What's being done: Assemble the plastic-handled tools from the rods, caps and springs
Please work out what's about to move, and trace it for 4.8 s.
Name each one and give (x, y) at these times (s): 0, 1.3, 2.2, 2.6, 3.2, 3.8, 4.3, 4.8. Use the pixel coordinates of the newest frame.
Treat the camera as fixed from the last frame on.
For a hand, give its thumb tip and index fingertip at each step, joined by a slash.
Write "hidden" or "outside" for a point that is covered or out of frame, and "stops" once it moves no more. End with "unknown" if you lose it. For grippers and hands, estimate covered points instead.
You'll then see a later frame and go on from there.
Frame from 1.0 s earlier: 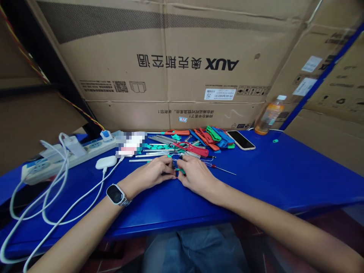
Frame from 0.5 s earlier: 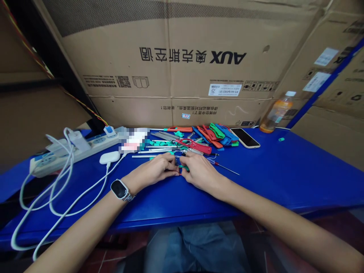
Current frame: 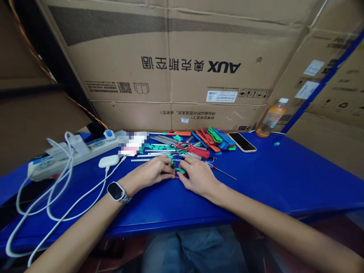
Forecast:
red handle cover shell: (197, 152) (197, 152) (197, 152) (197, 152) (188, 146) (185, 159) (184, 168) (186, 169)
left hand: (176, 176)/(176, 178) (174, 177)/(176, 179) (177, 175)/(177, 178) (174, 176)/(176, 176) (174, 152)/(178, 141) (170, 155)/(171, 158) (169, 172)/(171, 169) (171, 172)/(172, 170)
right hand: (180, 172)/(181, 170) (181, 172)/(180, 171) (183, 171)/(182, 170) (181, 169)/(181, 168) (188, 149)/(185, 148) (186, 166)/(183, 157) (189, 174)/(183, 167) (189, 175)/(185, 169)

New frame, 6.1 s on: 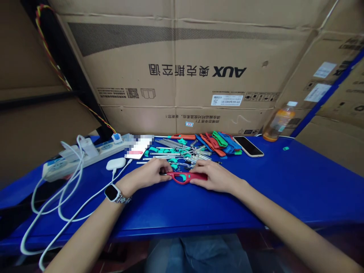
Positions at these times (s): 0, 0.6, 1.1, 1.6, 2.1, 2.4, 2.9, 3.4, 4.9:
red tool body with metal rod: (181, 179) (181, 177) (180, 169) (188, 159) (153, 162) (154, 150) (163, 154) (172, 159) (173, 162)
red handle cover shell: (190, 177) (189, 176) (188, 170) (192, 167) (146, 173) (155, 151) (163, 155) (168, 160) hidden
green plastic trigger: (183, 177) (185, 179) (185, 169) (186, 159) hidden hidden hidden hidden hidden
green collar cap: hidden hidden hidden hidden hidden hidden (188, 147) (207, 139) (202, 149)
left hand: (173, 178)/(171, 177) (173, 177)/(171, 175) (173, 167)/(175, 166) (184, 142)/(185, 149) (171, 144)/(168, 150) (165, 148)/(162, 155) (175, 152)/(170, 161) (179, 159)/(174, 168) (180, 162)/(178, 168)
right hand: (191, 183)/(189, 176) (192, 184)/(195, 177) (191, 177)/(196, 177) (194, 157)/(190, 175) (185, 159)/(189, 167) (174, 152)/(176, 154) (188, 140)/(186, 147) (208, 139)/(210, 141) (202, 147)/(207, 149)

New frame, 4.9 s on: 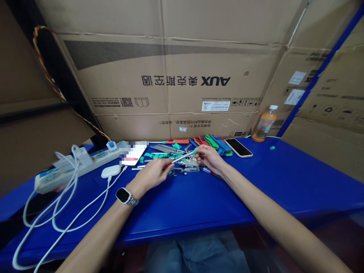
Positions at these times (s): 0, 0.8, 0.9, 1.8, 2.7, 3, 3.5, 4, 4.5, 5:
red tool body with metal rod: (167, 165) (172, 164) (173, 165) (176, 164) (184, 157) (183, 157) (185, 160) (184, 158) (191, 152) (175, 182)
red handle cover shell: hidden hidden hidden (175, 166) (179, 160) (177, 162) (178, 165) (179, 163) (190, 162) (181, 182)
green plastic trigger: hidden hidden hidden hidden hidden hidden hidden (185, 158) (189, 150) hidden
green collar cap: (195, 152) (198, 152) (198, 152) hidden (194, 150) (193, 148) (196, 153) (195, 144) (193, 134) hidden
left hand: (175, 165)/(173, 171) (179, 165)/(173, 173) (180, 165)/(174, 174) (179, 169)/(180, 149) (177, 166)/(174, 167) (180, 168)/(177, 170) (184, 171)/(181, 173) (189, 165)/(183, 172) (161, 153)/(162, 162) (184, 187)/(182, 180)
right hand: (195, 150)/(200, 152) (197, 143)/(205, 156) (199, 143)/(204, 156) (174, 153)/(177, 168) (194, 140)/(198, 157) (191, 142)/(198, 157) (196, 137)/(204, 151) (184, 146)/(188, 160) (186, 153)/(184, 149) (180, 189)/(182, 181)

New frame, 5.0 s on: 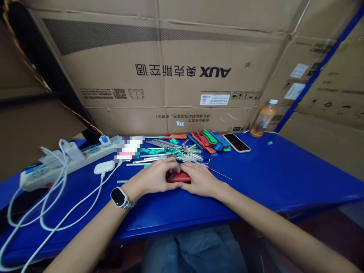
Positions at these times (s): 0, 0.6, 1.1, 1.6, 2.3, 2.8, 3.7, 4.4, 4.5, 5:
small purple-handled screwdriver: (211, 169) (204, 165) (195, 151) (176, 147) (173, 153) (181, 148) (184, 149) (185, 148) stops
left hand: (181, 183)/(179, 176) (185, 171)/(183, 171) (197, 155)/(192, 158) (175, 156)/(173, 160) (169, 164)/(170, 166) (168, 168)/(168, 166) (171, 166)/(171, 168) (175, 164)/(173, 167) (176, 162)/(175, 165) (178, 165)/(176, 168)
right hand: (177, 185)/(179, 177) (201, 166)/(200, 162) (188, 141)/(188, 141) (172, 147)/(175, 149) (171, 158)/(172, 157) (179, 144)/(182, 146) (180, 147)/(183, 148) (181, 145)/(183, 149) (182, 144)/(183, 148) (185, 143)/(186, 147)

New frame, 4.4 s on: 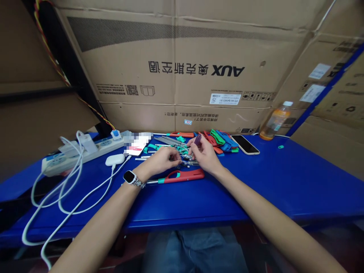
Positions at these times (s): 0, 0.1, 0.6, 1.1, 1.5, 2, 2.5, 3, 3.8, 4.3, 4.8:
red tool body with metal rod: (177, 177) (177, 177) (177, 177) (177, 177) (177, 177) (177, 177) (182, 172) (183, 172) stops
small purple-handled screwdriver: (194, 146) (195, 146) (197, 145) (196, 145) (200, 141) (204, 141) (201, 146) (200, 152) (201, 150) (206, 147) (207, 148)
left hand: (182, 161)/(180, 164) (183, 159)/(181, 162) (185, 163)/(182, 165) (185, 161)/(182, 164) (187, 156)/(186, 159) (196, 161)/(193, 161) (193, 175)/(190, 171) (193, 175)/(187, 170) (193, 176)/(188, 170) (194, 166)/(191, 167) (193, 165)/(190, 167)
right hand: (190, 143)/(190, 146) (191, 142)/(191, 146) (194, 141)/(194, 145) (193, 140)/(193, 144) (200, 135)/(199, 139) (199, 135)/(200, 145) (196, 143)/(198, 153) (196, 148)/(196, 156) (196, 146)/(196, 154) (202, 141)/(200, 148) (204, 142)/(202, 151)

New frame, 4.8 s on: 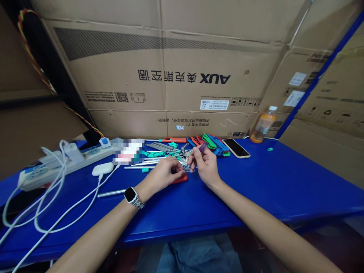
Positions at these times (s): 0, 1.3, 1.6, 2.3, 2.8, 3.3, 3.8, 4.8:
red tool body with metal rod: (175, 180) (167, 181) (167, 181) (167, 181) (167, 181) (167, 181) (167, 181) (172, 178)
small purple-handled screwdriver: (197, 153) (186, 155) (187, 158) (188, 156) (190, 155) (191, 153) (191, 153) (187, 158)
left hand: (185, 171)/(182, 173) (185, 168)/(183, 162) (194, 149)/(192, 151) (191, 148)/(191, 144) (193, 149)/(194, 149) (194, 148)/(191, 151) (194, 150)/(192, 151) (184, 182)/(186, 176)
right hand: (193, 148)/(193, 156) (181, 158)/(182, 162) (181, 159)/(183, 162) (183, 158)/(183, 156) (182, 160)/(185, 154) (181, 159)/(189, 153) (182, 158)/(192, 154) (190, 146)/(181, 149)

